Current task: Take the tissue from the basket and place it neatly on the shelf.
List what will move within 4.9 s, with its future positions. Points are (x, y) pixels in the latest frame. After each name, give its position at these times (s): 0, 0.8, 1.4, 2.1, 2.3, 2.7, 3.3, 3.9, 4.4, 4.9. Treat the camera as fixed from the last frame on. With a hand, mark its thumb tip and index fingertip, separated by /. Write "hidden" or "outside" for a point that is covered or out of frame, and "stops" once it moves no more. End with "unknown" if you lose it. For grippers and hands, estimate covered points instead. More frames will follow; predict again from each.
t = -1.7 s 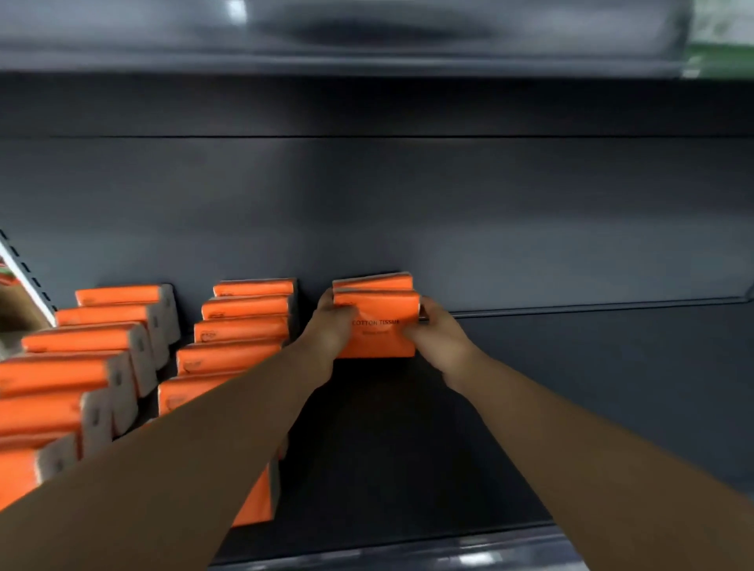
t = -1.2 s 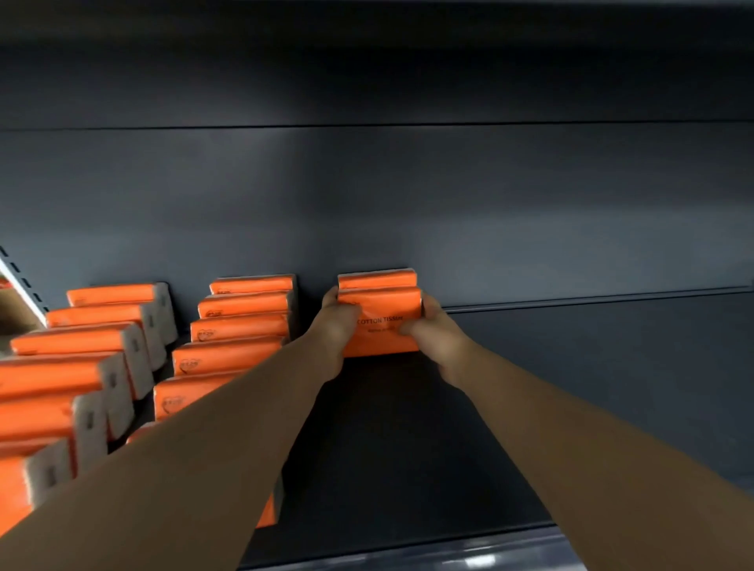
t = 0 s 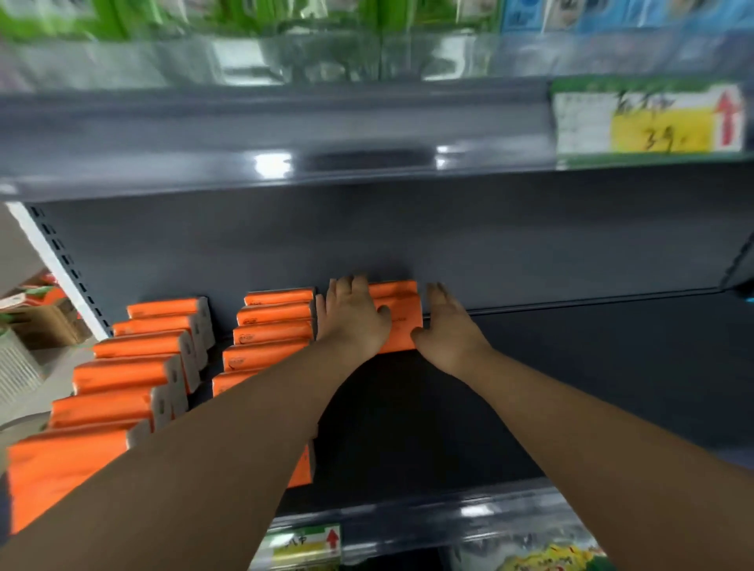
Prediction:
left hand: (381, 301)/(359, 270) (340, 475)/(328, 374) outside outside outside outside outside outside outside outside
right hand: (417, 330)/(429, 276) (373, 459)/(386, 361) outside outside outside outside outside outside outside outside

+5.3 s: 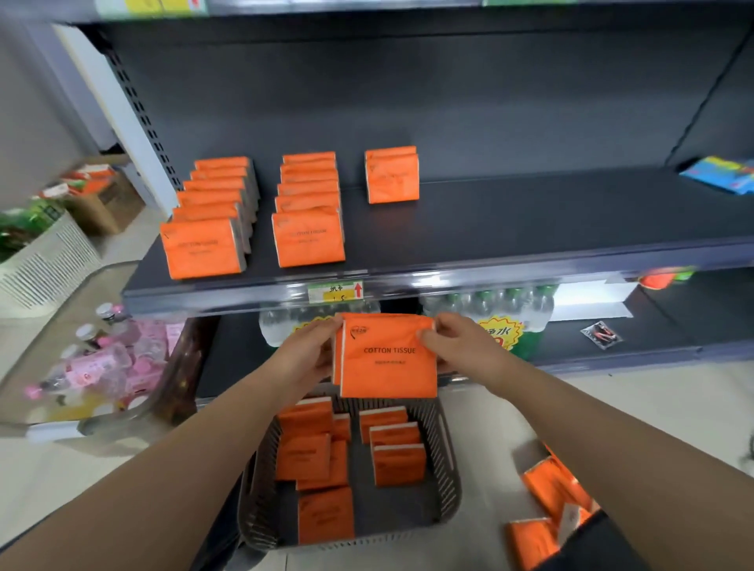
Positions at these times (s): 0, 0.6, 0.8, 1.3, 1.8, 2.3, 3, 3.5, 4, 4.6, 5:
pair of orange tissue packs: (386, 356) (404, 275) (410, 246) (411, 207) (404, 197) stops
left hand: (343, 316)/(357, 330) (393, 254)/(376, 243) (400, 221)/(372, 217) (400, 188)/(375, 176) (393, 183)/(378, 168) (399, 188)/(382, 173) (388, 192)/(367, 176) (390, 186)/(376, 147) (379, 196)/(370, 143) (360, 266)/(345, 200) (344, 359)/(341, 295)
right hand: (416, 331)/(429, 341) (435, 241)/(441, 258) (436, 212)/(432, 224) (428, 182)/(427, 184) (418, 181)/(417, 172) (410, 189)/(413, 179) (419, 187)/(419, 177) (422, 162)/(429, 143) (411, 190)/(416, 144) (392, 264)/(394, 204) (388, 355)/(390, 293)

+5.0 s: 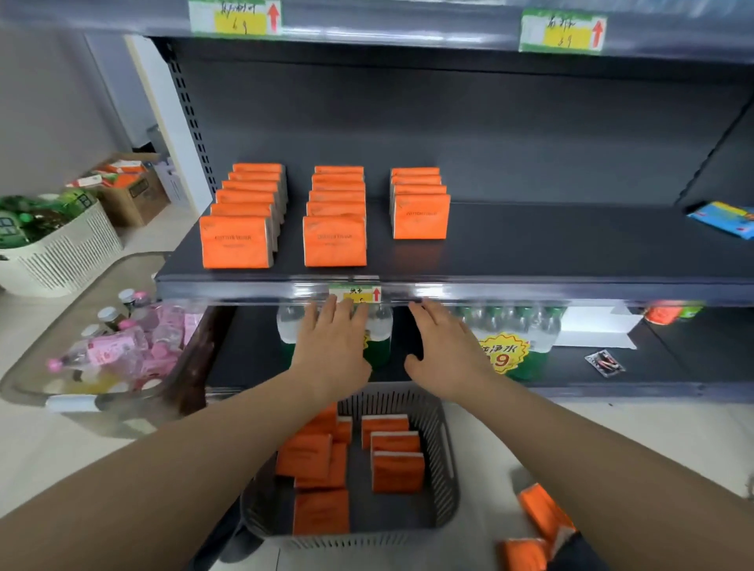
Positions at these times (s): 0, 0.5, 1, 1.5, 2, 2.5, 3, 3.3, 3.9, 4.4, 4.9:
pair of orange tissue packs: (397, 463) (397, 463) (397, 463) (397, 463) (397, 463) (395, 462) (397, 466) (390, 463) (388, 424) (392, 376) (422, 321)
left hand: (362, 354)/(365, 295) (368, 435)/(362, 384) (366, 466)/(366, 428) (366, 460)/(369, 442) (371, 448)/(373, 434) (376, 449)/(377, 435) (377, 454)/(376, 442) (370, 449)/(366, 436) (363, 402)/(359, 397) (363, 338)/(364, 346) (417, 302)/(393, 282)
right hand: (405, 354)/(410, 297) (404, 442)/(408, 387) (406, 480)/(403, 442) (407, 472)/(402, 449) (412, 472)/(408, 452) (413, 478)/(407, 457) (412, 474)/(407, 458) (407, 462)/(404, 453) (405, 411)/(406, 419) (414, 358)/(411, 343) (446, 298)/(449, 277)

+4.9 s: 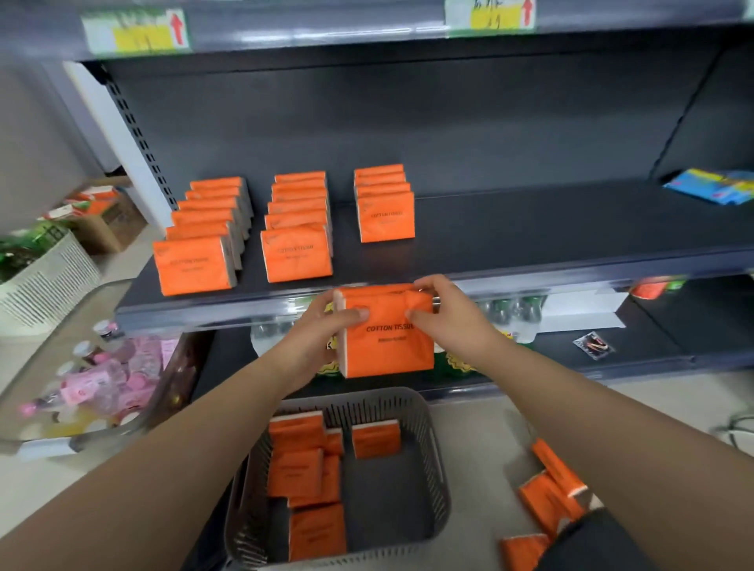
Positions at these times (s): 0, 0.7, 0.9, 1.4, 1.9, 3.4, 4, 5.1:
pair of orange tissue packs: (385, 331) (403, 254) (405, 240) (397, 232) (392, 237) stops
left hand: (373, 314)/(354, 292) (388, 232)/(370, 228) (388, 221)/(373, 212) (383, 217)/(374, 205) (379, 224)/(364, 211) (376, 219)/(360, 181) (356, 258)/(344, 206) (322, 444)/(311, 396)
right hand: (406, 305)/(410, 281) (422, 227)/(423, 225) (424, 222)/(426, 213) (410, 220)/(414, 208) (403, 232)/(411, 211) (397, 218)/(402, 174) (383, 258)/(389, 204) (360, 432)/(357, 377)

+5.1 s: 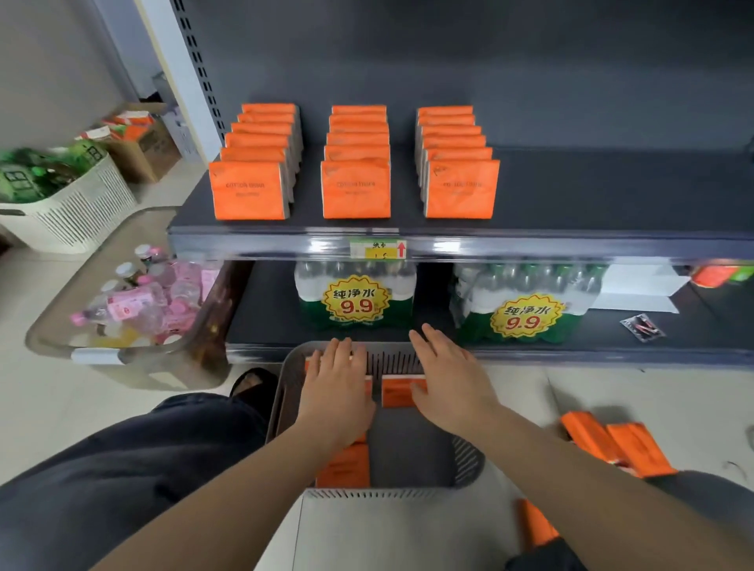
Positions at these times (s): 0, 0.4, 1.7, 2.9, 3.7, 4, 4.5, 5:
orange tissue pack: (330, 372) (330, 372) (336, 374) (356, 350) (423, 300) (476, 280) (554, 177) (569, 115)
orange tissue pack: (401, 392) (401, 392) (400, 395) (426, 367) (491, 316) (527, 290) (573, 212) (579, 144)
left hand: (370, 384)/(361, 337) (354, 427)/(351, 389) (321, 371)/(325, 358) (352, 334)/(339, 314) (435, 263)/(432, 261) (510, 227)/(505, 249) (580, 181)/(513, 159) (589, 112)/(546, 115)
right hand: (410, 378)/(411, 323) (403, 410)/(404, 365) (417, 392)/(414, 380) (448, 361)/(439, 352) (513, 280)/(516, 262) (556, 255)/(567, 234) (601, 194)/(593, 190) (588, 147)/(582, 138)

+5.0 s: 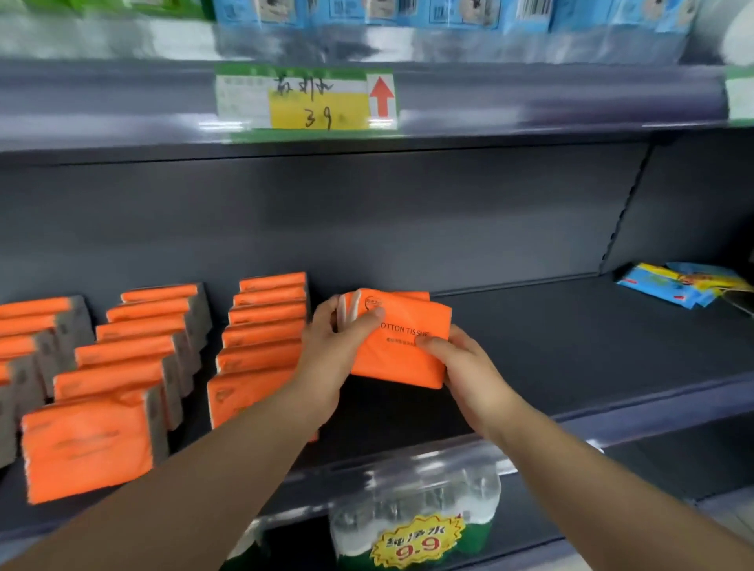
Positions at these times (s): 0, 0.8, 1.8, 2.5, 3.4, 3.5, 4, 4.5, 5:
orange tissue pack: (383, 301) (368, 272) (372, 271) (373, 270) (373, 270) (373, 270) (373, 270) (373, 270) hidden
orange tissue pack: (399, 339) (373, 300) (376, 303) (375, 304) (375, 304) (375, 304) (375, 304) (375, 304) hidden
left hand: (389, 312)/(362, 297) (349, 284)/(348, 282) (354, 290)/(366, 296) (356, 255)/(358, 267) (289, 405)/(276, 327) (266, 443)/(254, 352) outside outside outside
right hand: (415, 337)/(410, 323) (394, 299)/(389, 284) (402, 305)/(391, 288) (388, 289)/(407, 255) (312, 414)/(335, 325) (286, 456)/(309, 355) outside outside outside

